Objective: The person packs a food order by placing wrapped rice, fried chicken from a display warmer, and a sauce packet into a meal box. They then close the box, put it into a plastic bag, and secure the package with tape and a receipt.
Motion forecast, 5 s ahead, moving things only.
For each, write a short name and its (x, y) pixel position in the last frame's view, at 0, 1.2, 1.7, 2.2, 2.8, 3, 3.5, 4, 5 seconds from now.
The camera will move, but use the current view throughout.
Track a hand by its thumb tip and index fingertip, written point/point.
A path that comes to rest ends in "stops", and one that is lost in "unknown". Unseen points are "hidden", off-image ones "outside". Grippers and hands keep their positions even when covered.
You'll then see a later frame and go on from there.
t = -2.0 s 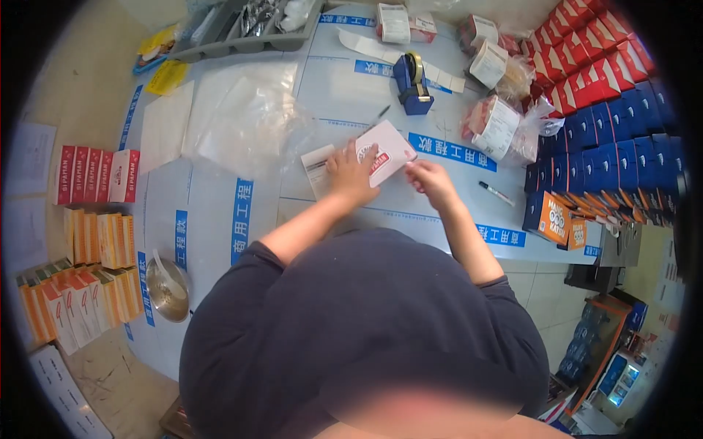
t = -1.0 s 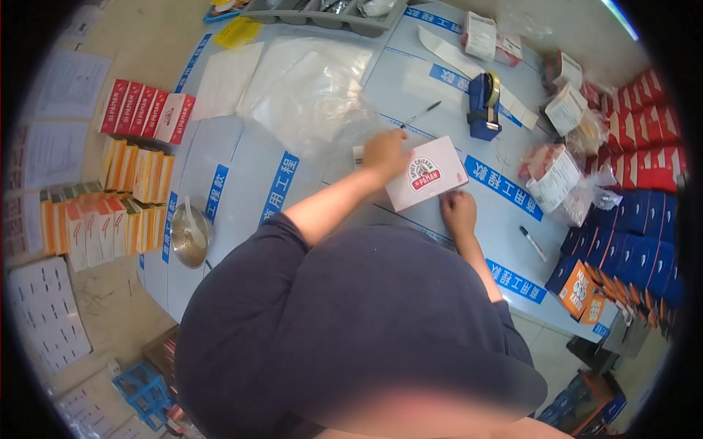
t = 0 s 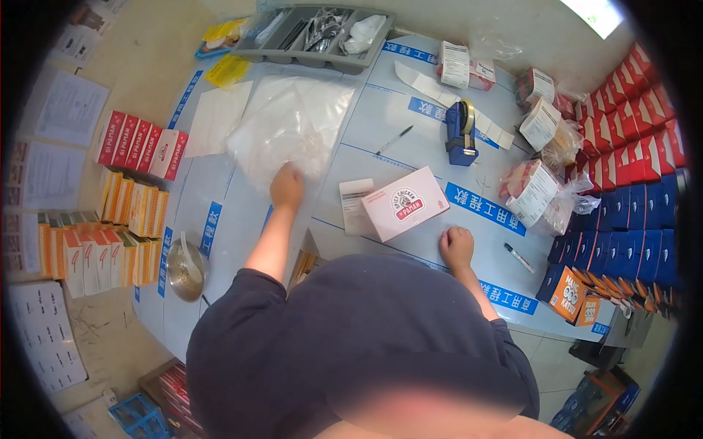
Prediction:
clear plastic bag: (279, 137) (262, 134) (408, 257) (360, 287) (364, 261) (368, 261) (384, 239) (381, 229) (291, 148)
left hand: (300, 171)/(288, 164) (279, 143)/(275, 148) (393, 302)/(394, 271) (178, 358)/(194, 362) (343, 262)/(342, 256) (316, 249)/(323, 252) (356, 237)/(357, 238) (307, 238)/(294, 246) (302, 232)/(299, 222)
right hand: (445, 234)/(450, 239) (443, 236)/(447, 237) (430, 266)/(389, 219) (442, 263)/(416, 231) (344, 262)/(348, 250) (378, 245)/(370, 240) (398, 250)/(399, 240) (439, 208)/(456, 214) (413, 178)/(418, 153)

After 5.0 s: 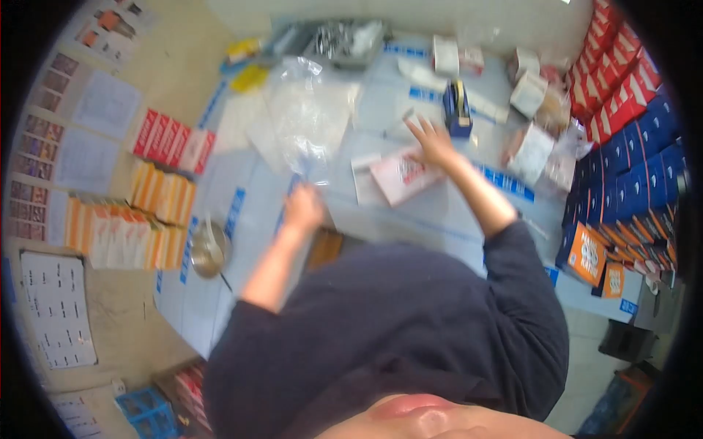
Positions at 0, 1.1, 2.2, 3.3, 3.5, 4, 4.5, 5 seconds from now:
pink meal box: (408, 173) (421, 140) (373, 138) (382, 160) (371, 143) (378, 164) stops
clear plastic bag: (305, 123) (314, 111) (363, 166) (346, 117) (335, 95) (325, 108) (331, 97) (310, 86)
small white packet: hidden hidden hidden hidden hidden (353, 34) (362, 23) outside
left hand: (316, 195)/(314, 186) (356, 123)/(349, 120) (388, 196)/(394, 194) (275, 85)/(285, 60) (286, 96)/(298, 80) (270, 152)/(285, 149) (281, 138)/(298, 133) (282, 118)/(280, 89)
right hand: (411, 139)/(412, 118) (452, 152)/(450, 142) (393, 153)/(383, 143) (420, 100)/(441, 91) (408, 83)/(408, 73) (360, 45)/(360, 40) (362, 22)/(368, 23) outside

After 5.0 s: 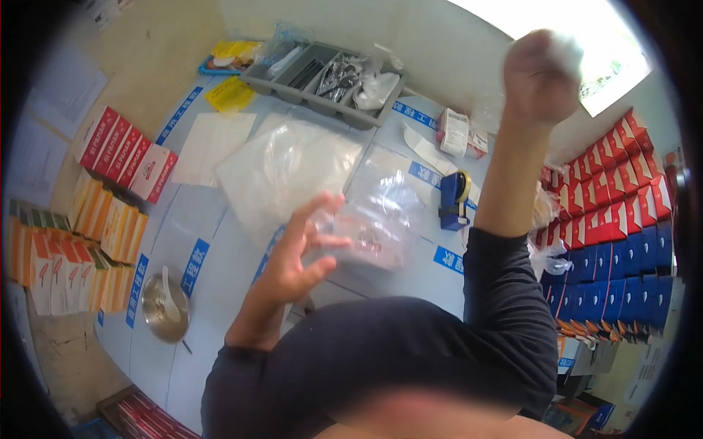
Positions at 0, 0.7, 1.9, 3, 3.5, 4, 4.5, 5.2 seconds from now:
pink meal box: (371, 237) (371, 237) (367, 254) (396, 295) (381, 287) (371, 244) (378, 247) (334, 254)
clear plastic bag: (376, 219) (372, 293) (391, 290) (377, 326) (396, 323) (393, 273) (389, 310) (365, 270)
left hand: (334, 262)/(323, 197) (341, 358)/(338, 311) (332, 325)/(336, 265) (395, 332)/(404, 319) (406, 342)/(408, 338) (404, 276)/(408, 269) (409, 306)/(408, 302) (357, 263)/(353, 259)
right hand: (504, 55)/(493, 55) (372, 297)/(364, 292) (429, 277)/(449, 272) (385, 339)/(380, 328) (373, 318)/(363, 297) (412, 300)/(420, 293) (412, 272)/(405, 257) (401, 244)/(404, 240)

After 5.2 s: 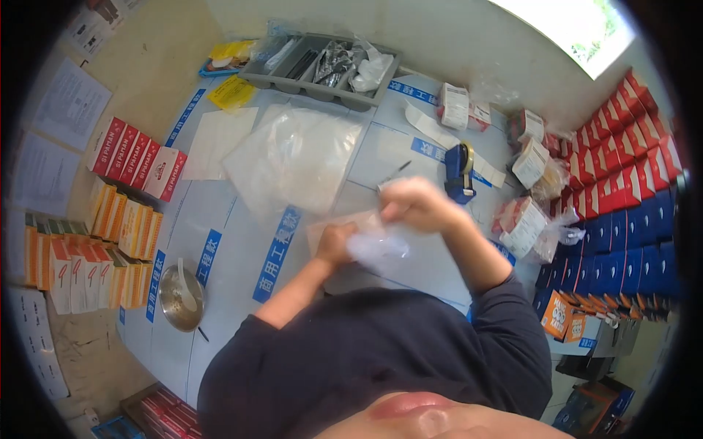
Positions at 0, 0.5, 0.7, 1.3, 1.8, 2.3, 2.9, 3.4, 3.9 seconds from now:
pink meal box: (343, 235) (337, 225) (337, 226) (351, 239) (408, 290) (438, 307) (454, 295) (454, 298) (447, 301)
clear plastic bag: (362, 241) (335, 239) (337, 239) (353, 237) (411, 282) (446, 299) (444, 300) (460, 306) (460, 294)
left hand: (359, 239)/(356, 234) (343, 243)/(342, 242) (343, 241)/(343, 239) (362, 244)/(363, 238) (423, 288)/(425, 278) (450, 306)/(453, 297) (446, 296)/(449, 285) (453, 307)/(451, 302) (442, 302)/(441, 293)
right hand: (389, 207)/(392, 205) (363, 91)/(364, 91) (363, 88)/(362, 88) (397, 170)/(394, 168) (428, 297)/(427, 287) (492, 293)/(492, 289) (451, 318)/(447, 308) (461, 323)/(457, 321) (452, 299)/(450, 297)

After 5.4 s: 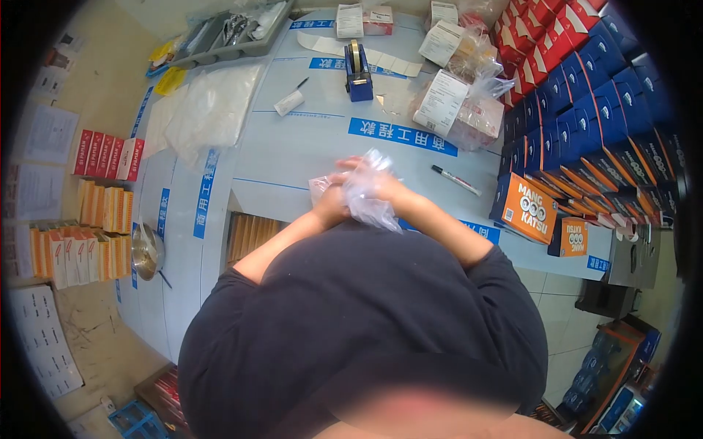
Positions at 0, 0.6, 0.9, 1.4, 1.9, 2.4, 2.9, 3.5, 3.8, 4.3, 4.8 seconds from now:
clear plastic bag: (366, 190) (367, 199) (363, 195) (362, 177) (359, 181) (354, 176) (357, 178) (362, 195) (369, 186) stops
printed paper receipt: (289, 103) (289, 103) (289, 103) (289, 103) (289, 103) (289, 103) (289, 103) (289, 103) (288, 100) (329, 65) (270, 71)
left hand: (366, 199)/(368, 186) (355, 204)/(358, 196) (347, 192)/(355, 169) (345, 198)/(343, 189) (343, 199)/(342, 197) (344, 202)/(344, 192) (337, 201)/(335, 192) (327, 184)/(330, 163) (283, 107)/(267, 106) (316, 74)/(307, 52) (248, 35)/(224, 16)
right hand: (351, 194)/(343, 180) (367, 212)/(362, 209) (360, 208)/(351, 198) (351, 197)/(354, 180) (349, 203)/(354, 177) (349, 200)/(349, 178) (353, 195)/(355, 168) (346, 162)/(326, 145) (306, 92)/(300, 97) (330, 73)/(337, 76) (319, 137)/(311, 130)

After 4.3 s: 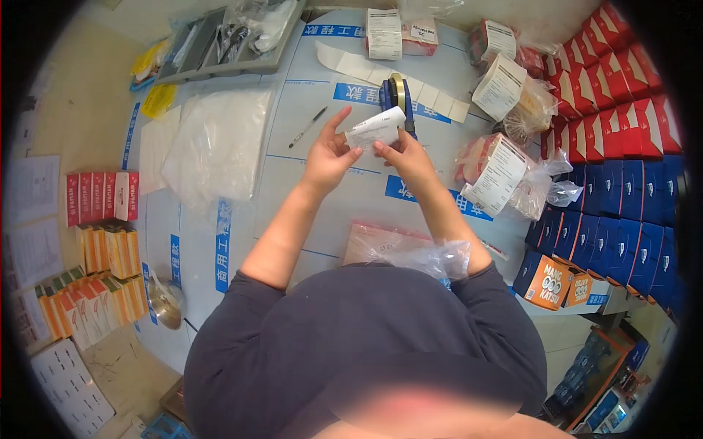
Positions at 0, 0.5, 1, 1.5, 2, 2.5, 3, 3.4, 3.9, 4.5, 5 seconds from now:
printed paper receipt: (375, 128) (307, 175) (370, 343) (373, 340) (345, 272) (357, 162) (344, 181) (359, 261) (364, 257) stops
blue tape dispenser: (398, 99) (398, 99) (398, 99) (398, 99) (398, 99) (398, 99) (398, 99) (398, 99) (398, 99) (398, 123) (394, 142)
piece of clear tape: hidden hidden hidden hidden hidden (402, 129) (411, 153) (360, 231) (371, 227) hidden hidden
left hand: (362, 152)/(346, 108) (274, 145)/(217, 86) (362, 398)/(360, 382) (361, 354)/(332, 319) (281, 284)/(300, 252) (374, 155)/(391, 129) (350, 176)/(353, 163) (359, 250)/(337, 221) (368, 273)/(374, 253) unknown
right hand: (377, 145)/(381, 139) (366, 236)/(356, 228) (391, 294)/(375, 262) (386, 345)/(403, 307) (398, 271)/(399, 267) (403, 130)/(403, 131) (409, 154)/(412, 156) (362, 226)/(366, 219) (374, 224)/(380, 216) (399, 162)/(401, 164) (427, 160)/(425, 162)

